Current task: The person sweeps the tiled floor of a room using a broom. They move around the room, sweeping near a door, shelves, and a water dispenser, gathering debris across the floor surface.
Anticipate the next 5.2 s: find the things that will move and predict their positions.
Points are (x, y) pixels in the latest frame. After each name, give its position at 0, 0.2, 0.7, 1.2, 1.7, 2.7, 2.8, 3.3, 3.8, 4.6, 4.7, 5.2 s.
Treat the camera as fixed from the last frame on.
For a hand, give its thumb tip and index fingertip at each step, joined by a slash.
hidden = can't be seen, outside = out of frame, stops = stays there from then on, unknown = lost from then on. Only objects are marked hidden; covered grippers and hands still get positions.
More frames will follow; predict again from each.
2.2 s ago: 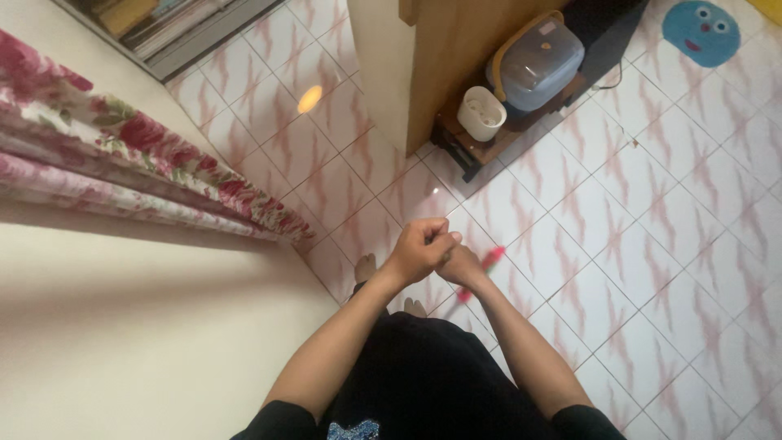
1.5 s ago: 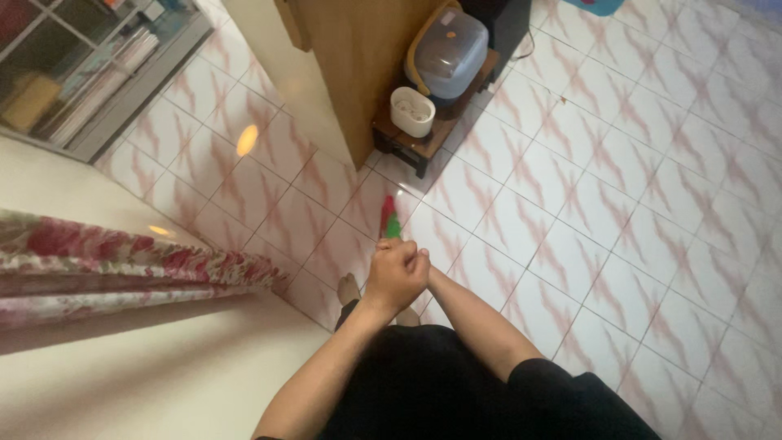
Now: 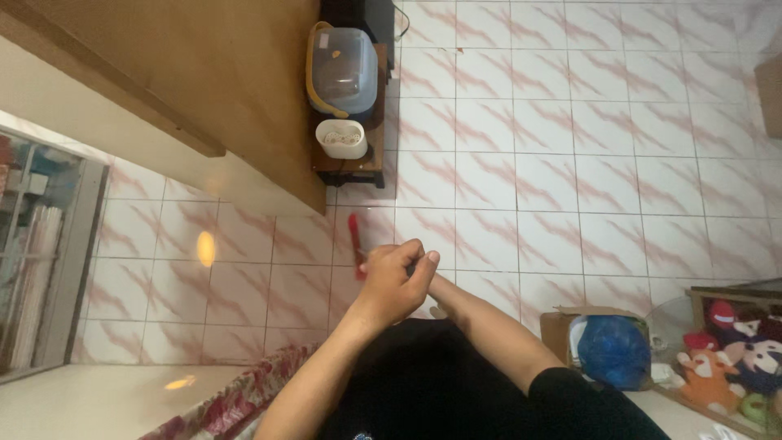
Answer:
red and green broom with gray handle: (357, 244) (430, 226) (404, 222) (446, 177) (500, 134) (444, 148) (434, 169) (449, 106) (439, 32) (448, 20) (443, 34) (463, 109)
left hand: (431, 258)/(414, 274) (426, 251)/(410, 267) (423, 243)/(410, 257) (463, 201)/(447, 221) (534, 131)/(526, 148) (485, 149)/(482, 169) (484, 149)/(478, 172) (503, 98)/(493, 120) (476, 23)/(476, 41) (503, 19)/(506, 37) (503, 27)/(506, 46) (550, 47)/(555, 69)
right hand: (371, 264)/(383, 267) (409, 257)/(413, 256) (398, 253)/(392, 253) (427, 222)/(433, 221) (470, 181)/(473, 178) (440, 201)/(443, 202) (436, 210)/(440, 212) (451, 166)/(453, 164) (440, 100)/(442, 96) (455, 90)/(459, 86) (453, 97)/(454, 94) (491, 161)/(489, 157)

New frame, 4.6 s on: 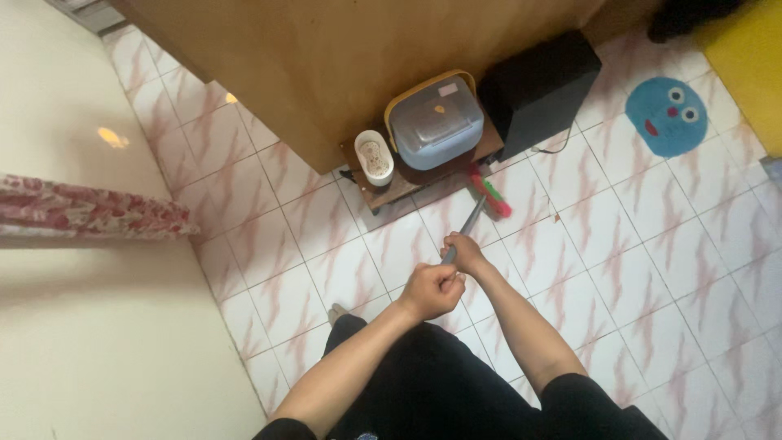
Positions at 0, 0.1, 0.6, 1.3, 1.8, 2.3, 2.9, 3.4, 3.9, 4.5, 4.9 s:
red and green broom with gray handle: (478, 210) (461, 212) (362, 280) (380, 307) (336, 337) (479, 320) (386, 341) (336, 390) (201, 407) outside (245, 346)
left hand: (462, 279)/(443, 293) (452, 284)/(433, 297) (392, 362)/(369, 379) (358, 381)/(348, 403) (356, 418)/(347, 439) (459, 367)/(448, 380) outside/(407, 437) (360, 374)/(358, 394) (222, 413)/(214, 424) (285, 393)/(279, 388) (273, 291)/(266, 285)
right hand: (439, 248)/(445, 250) (432, 248)/(435, 249) (364, 323)/(369, 319) (366, 318)/(371, 322) (342, 370)/(342, 351) (434, 338)/(433, 332) (383, 362)/(371, 347) (355, 333)/(346, 344) (262, 363)/(251, 351) (231, 407)/(242, 401) (200, 304)/(229, 299)

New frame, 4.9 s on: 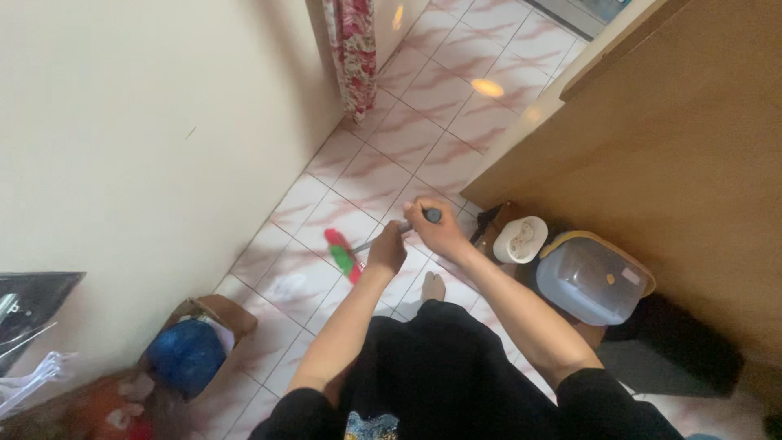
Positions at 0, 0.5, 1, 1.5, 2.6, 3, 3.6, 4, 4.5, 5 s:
red and green broom with gray handle: (360, 248) (430, 161) (421, 196) (429, 191) (335, 207) (351, 137) (293, 196) (354, 125) (355, 107) (434, 64)
left hand: (399, 236)/(399, 227) (453, 178)/(452, 178) (448, 189)/(444, 176) (455, 187)/(454, 175) (371, 203)/(367, 196) (384, 150)/(383, 142) (332, 193)/(332, 191) (390, 137)/(393, 130) (387, 133)/(384, 115) (467, 87)/(470, 81)
right hand: (405, 205)/(417, 224) (451, 161)/(460, 170) (498, 122)/(504, 141) (482, 142)/(496, 158) (377, 164)/(391, 178) (348, 123)/(360, 129) (349, 147)/(356, 157) (388, 93)/(395, 111) (421, 90)/(420, 107) (464, 39)/(474, 53)

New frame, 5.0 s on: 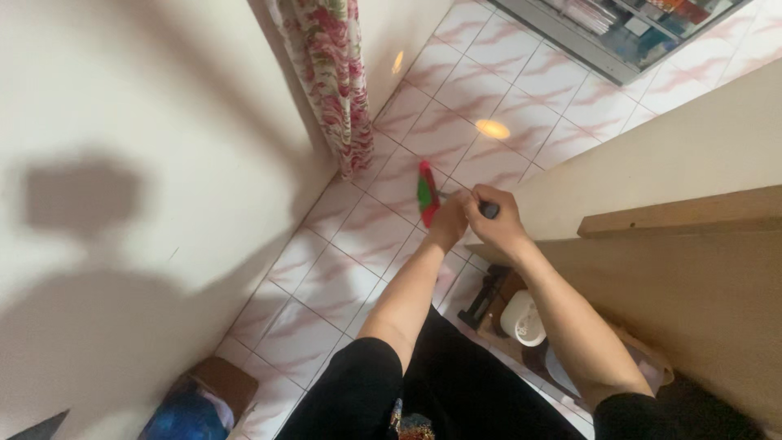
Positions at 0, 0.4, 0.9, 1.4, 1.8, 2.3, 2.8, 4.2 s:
red and green broom with gray handle: (433, 196) (428, 196) (464, 175) (493, 155) (402, 262) (473, 236) (434, 368) outside
left hand: (470, 205)/(474, 198) (469, 198)/(471, 180) (492, 194)/(495, 190) (513, 180)/(517, 174) (438, 248)/(442, 238) (469, 267)/(468, 249) (462, 351)/(469, 338) outside
right hand: (465, 196)/(476, 211) (531, 144)/(539, 166) (501, 172)/(511, 186) (533, 164)/(540, 182) (484, 218)/(491, 234) (449, 301)/(464, 309) (518, 393)/(526, 404) outside

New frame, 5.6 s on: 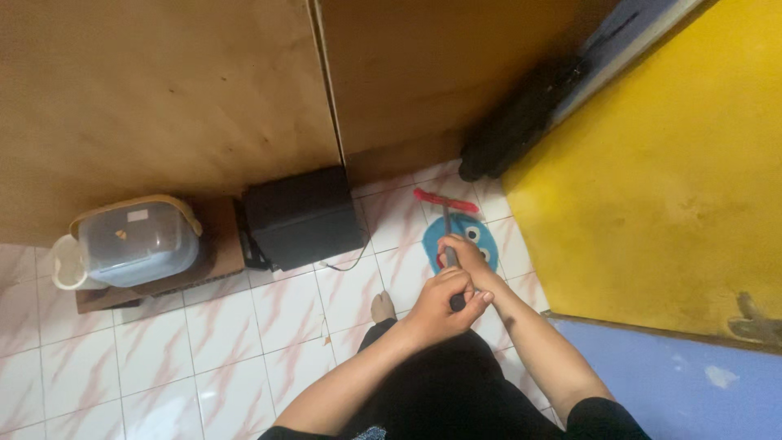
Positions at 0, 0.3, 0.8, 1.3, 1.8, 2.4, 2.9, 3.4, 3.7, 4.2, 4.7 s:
red and green broom with gray handle: (447, 222) (480, 208) (552, 213) (504, 238) (480, 275) (546, 250) (475, 264) (477, 195) (488, 228) (459, 209) (511, 219)
left hand: (489, 298)/(465, 300) (519, 271)/(495, 278) (597, 279)/(581, 288) (575, 304)/(570, 312) (562, 341)/(554, 360) (578, 315)/(564, 325) (579, 293)/(574, 311) (530, 238)/(529, 252) (563, 246)/(562, 267) (517, 239)/(519, 253) (613, 272)/(599, 285)
right hand: (446, 245)/(444, 250) (470, 245)/(466, 244) (524, 251)/(525, 244) (480, 265)/(482, 270) (460, 309)/(462, 306) (515, 291)/(518, 283) (466, 299)/(476, 293) (467, 242)/(470, 234) (489, 266)/(487, 262) (448, 233)/(447, 238) (505, 259)/(509, 254)

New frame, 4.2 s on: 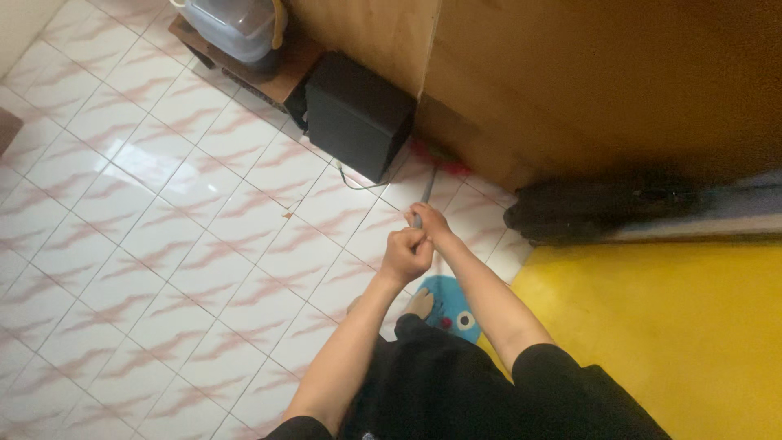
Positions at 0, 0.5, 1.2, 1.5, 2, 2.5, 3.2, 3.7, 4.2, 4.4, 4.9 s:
red and green broom with gray handle: (429, 188) (441, 219) (439, 236) (488, 243) (359, 236) (431, 264) (259, 250) (422, 276) (282, 259) (278, 279) (266, 260)
left hand: (429, 241)/(418, 253) (441, 316)/(419, 313) (449, 308)/(427, 303) (467, 288)/(451, 299) (401, 293)/(387, 303) (399, 301)/(388, 313) (237, 305)/(233, 329) (364, 299)/(351, 318) (278, 309)/(259, 331) (187, 360)/(201, 359) (207, 285)/(212, 303)
right hand: (413, 209)/(410, 213) (418, 259)/(426, 261) (410, 266)/(418, 269) (444, 276)/(454, 270) (348, 276)/(361, 274) (401, 289)/(410, 280) (257, 277)/(270, 277) (384, 291)/(393, 290) (280, 283)/(289, 288) (270, 309)/(275, 303) (256, 275)/(261, 275)

